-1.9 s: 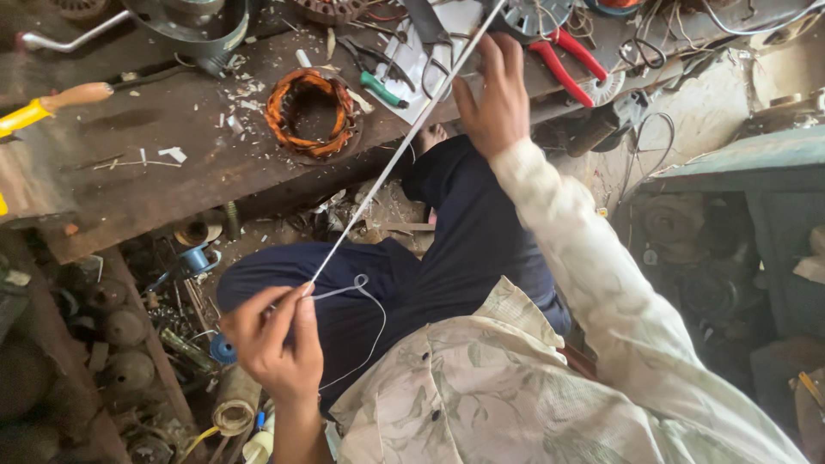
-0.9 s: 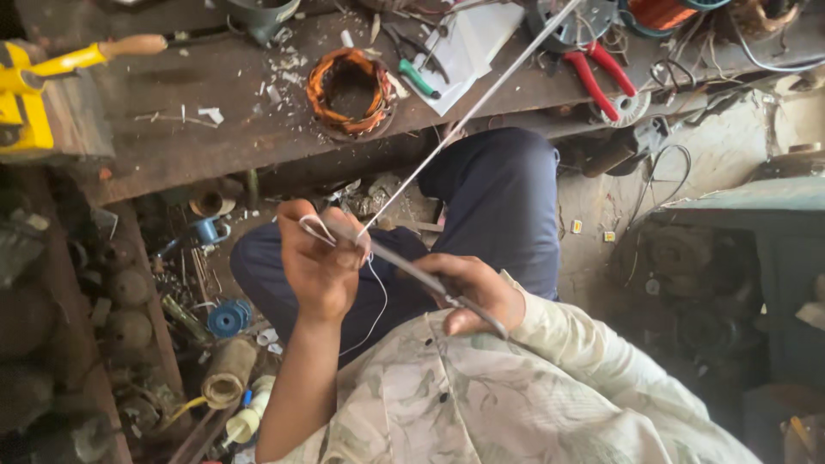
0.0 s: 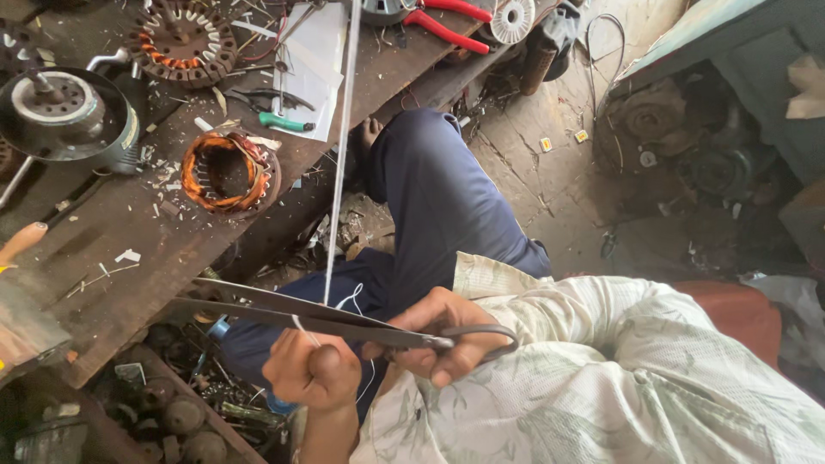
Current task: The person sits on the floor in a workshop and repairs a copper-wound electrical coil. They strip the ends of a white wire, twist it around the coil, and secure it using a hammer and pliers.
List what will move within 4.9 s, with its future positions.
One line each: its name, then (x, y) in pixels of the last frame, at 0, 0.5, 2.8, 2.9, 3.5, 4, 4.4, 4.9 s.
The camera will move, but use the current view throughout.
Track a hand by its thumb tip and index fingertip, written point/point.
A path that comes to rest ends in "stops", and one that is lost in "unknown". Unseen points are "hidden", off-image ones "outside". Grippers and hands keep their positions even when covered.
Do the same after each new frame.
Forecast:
large metal scissors: (387, 336) hidden (328, 59) stops
long white cord: (343, 148) (337, 156) (282, 121) stops
short looped white string: (357, 303) (351, 327) (310, 321) stops
thin copper wire: hidden hidden hidden hidden (404, 165) (410, 182) hidden hidden
beige scrap of binding string: hidden hidden hidden hidden (421, 105) (430, 128) (470, 165) (432, 204)
left hand: (314, 334)/(320, 340) (311, 334)/(319, 323) (285, 359)/(266, 368) (285, 364)/(265, 376) (404, 245)/(404, 224) (352, 250)/(354, 229) (366, 245)/(372, 230) (468, 239)/(492, 223)
right hand: (438, 393)/(374, 360) (677, 88)/(695, 39) unknown

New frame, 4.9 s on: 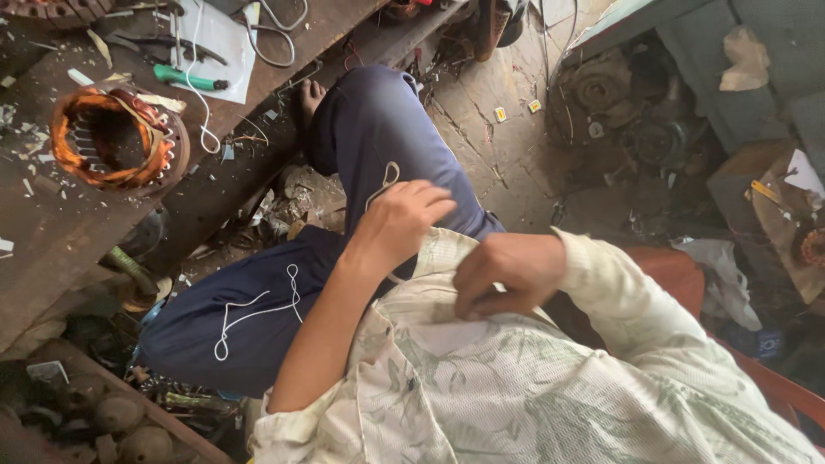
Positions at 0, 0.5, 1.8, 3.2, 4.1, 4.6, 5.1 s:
large metal scissors: (250, 13) (250, 13) (250, 13) (471, 78) (257, 1) (279, 39) (279, 39)
thin copper wire: hidden hidden (361, 201) (311, 196) (294, 262) (290, 259) (235, 270)
left hand: (427, 214)/(451, 196) (340, 260)/(339, 244) (365, 224)/(361, 211) (284, 218)/(286, 207) (275, 317)/(274, 306) (254, 299)/(259, 288) (209, 305)/(212, 296)
right hand: (476, 321)/(472, 321) (716, 55)/(810, 16) (362, 150)/(350, 151) (497, 105)/(495, 57) (299, 29)/outside (301, 183)/(280, 187) (275, 191)/(273, 185)

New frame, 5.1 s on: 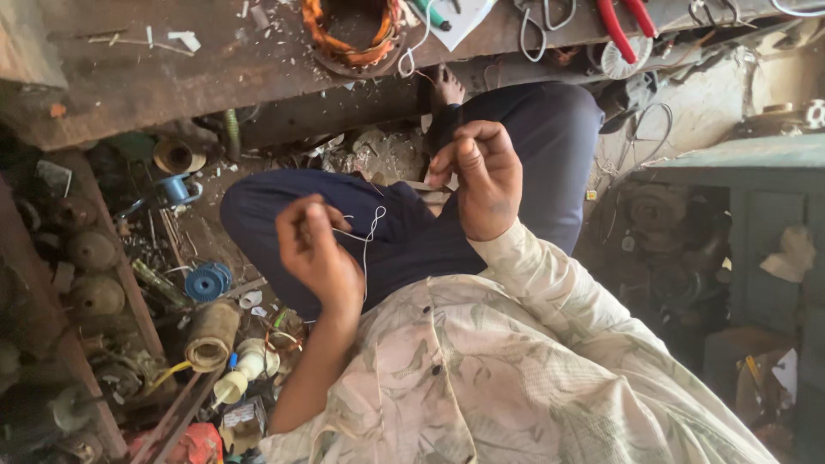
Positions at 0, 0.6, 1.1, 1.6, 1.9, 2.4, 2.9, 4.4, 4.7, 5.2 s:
thin copper wire: (374, 187) (414, 236) (427, 202) (434, 196) hidden hidden hidden (445, 242) (444, 241) (451, 225)
left hand: (327, 202)/(330, 195) (385, 195)/(379, 181) (409, 204)/(413, 191) (426, 205)/(431, 208) (433, 243)/(431, 241) (400, 247)/(403, 239) (427, 246)/(429, 245) (431, 251)/(435, 244) (435, 253)/(440, 245) (434, 240)/(443, 234)
right hand: (462, 145)/(456, 138) (456, 209)/(449, 211) (449, 217)/(446, 218) (458, 221)/(457, 203) (477, 250)/(474, 234) (449, 267)/(445, 254) (460, 255)/(458, 238) (463, 246)/(465, 235) (448, 244)/(446, 243) (465, 230)/(458, 235)

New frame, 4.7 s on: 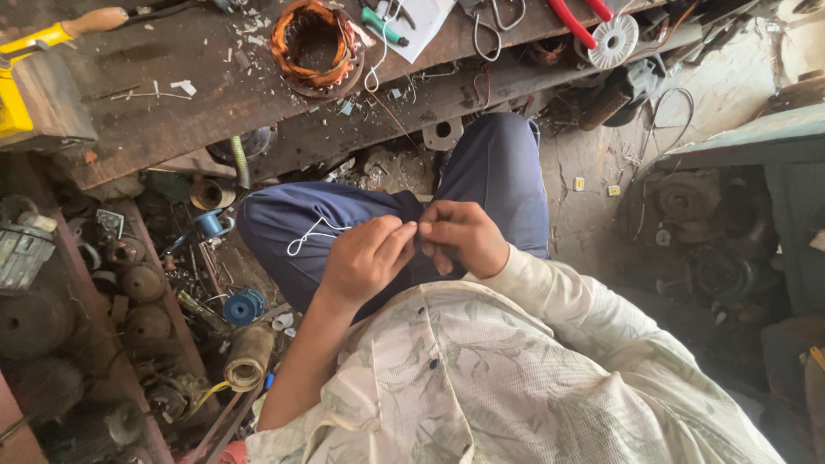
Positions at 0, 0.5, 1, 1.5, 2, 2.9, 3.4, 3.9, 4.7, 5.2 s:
thin copper wire: (418, 228) (417, 209) (422, 214) (418, 210) (425, 210) (423, 213) (419, 213) (421, 219) (437, 219) (400, 189)
left hand: (409, 240)/(410, 230) (403, 225)/(406, 216) (409, 226)/(411, 215) (405, 223)/(404, 212) (409, 214)/(409, 209) (414, 220)/(413, 212) (415, 220)/(420, 207) (417, 219)/(409, 216) (434, 218)/(425, 214) (398, 194)/(390, 193)
right hand: (423, 232)/(423, 232) (432, 214)/(428, 220) (437, 214)/(439, 205) (437, 202)/(437, 196) (443, 202)/(444, 196) (429, 217)/(434, 214) (430, 221)/(434, 214) (431, 221)/(438, 215) (447, 209)/(446, 219) (467, 101)/(471, 107)

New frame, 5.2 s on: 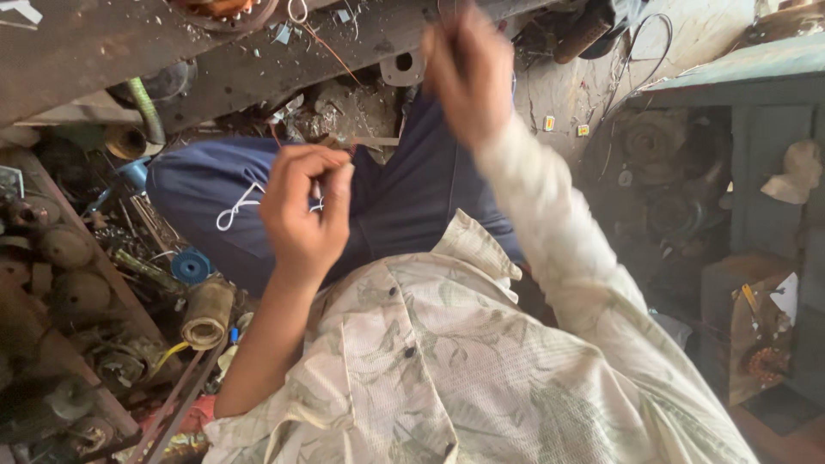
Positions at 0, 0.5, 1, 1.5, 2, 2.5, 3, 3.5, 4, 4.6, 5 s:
large metal scissors: hidden hidden (380, 195) (347, 193) (353, 171) outside outside outside outside stops
short looped white string: (242, 205) (242, 205) (242, 205) (242, 205) (242, 205) (242, 205) (242, 205) (263, 212) (313, 208) (327, 154) (298, 135)
thin copper wire: (351, 156) (314, 141) hidden hidden hidden (278, 108) hidden hidden hidden hidden hidden
left hand: (349, 161)/(339, 161) (309, 149)/(310, 142) (327, 146)/(326, 138) (294, 151)/(288, 137) (309, 151)/(304, 140) (287, 132)/(280, 114) (242, 166)/(252, 137) (201, 254)/(204, 227) (293, 202)/(269, 176) (329, 162)/(310, 132) (333, 150)/(324, 143)
right hand: (430, 39)/(435, 47) (450, 3)/outside (395, 265)/(397, 153) (378, 257)/(376, 147) (398, 198)/(379, 152) outside outside (279, 188)/(270, 170) (313, 173)/(297, 166) (345, 138)/(336, 135) (338, 134)/(322, 127)

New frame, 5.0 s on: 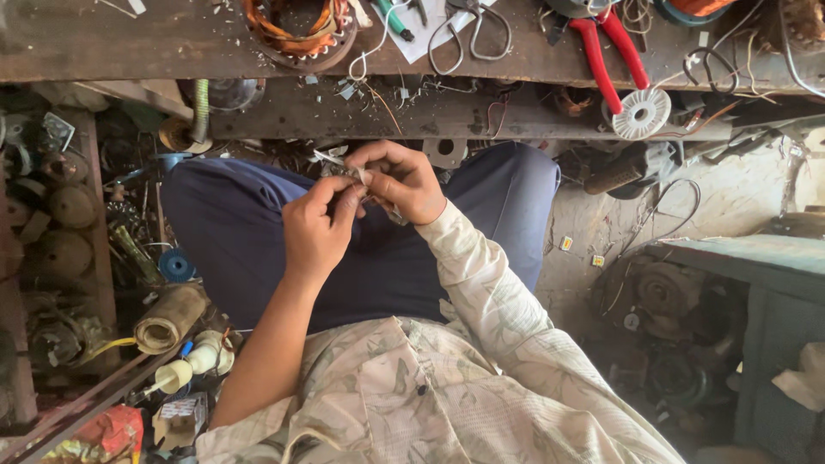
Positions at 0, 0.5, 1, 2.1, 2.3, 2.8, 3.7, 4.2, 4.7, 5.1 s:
short looped white string: (333, 161) (353, 182) hidden (324, 210) (323, 214) (325, 205) (334, 205) (338, 179) (340, 182) (361, 197)
thin copper wire: hidden hidden hidden (293, 151) (288, 163) (305, 161) (319, 163) (311, 131) (314, 115) (388, 179)
left hand: (358, 187)/(353, 179) (357, 187)/(350, 168) (344, 186)/(341, 180) (318, 184)/(316, 172) (316, 189)/(314, 177) (299, 195)/(306, 173) (322, 181)/(313, 163) (329, 174)/(317, 171) (341, 177)/(338, 169) (355, 199)/(359, 197)
right hand: (368, 175)/(356, 164) (356, 169)/(347, 128) (349, 182)/(346, 166) (343, 185)/(335, 159) (337, 191)/(324, 163) (342, 179)/(343, 167) (348, 176)/(346, 172) (360, 161)/(362, 153) (354, 179)/(362, 155) (388, 142)/(377, 146)

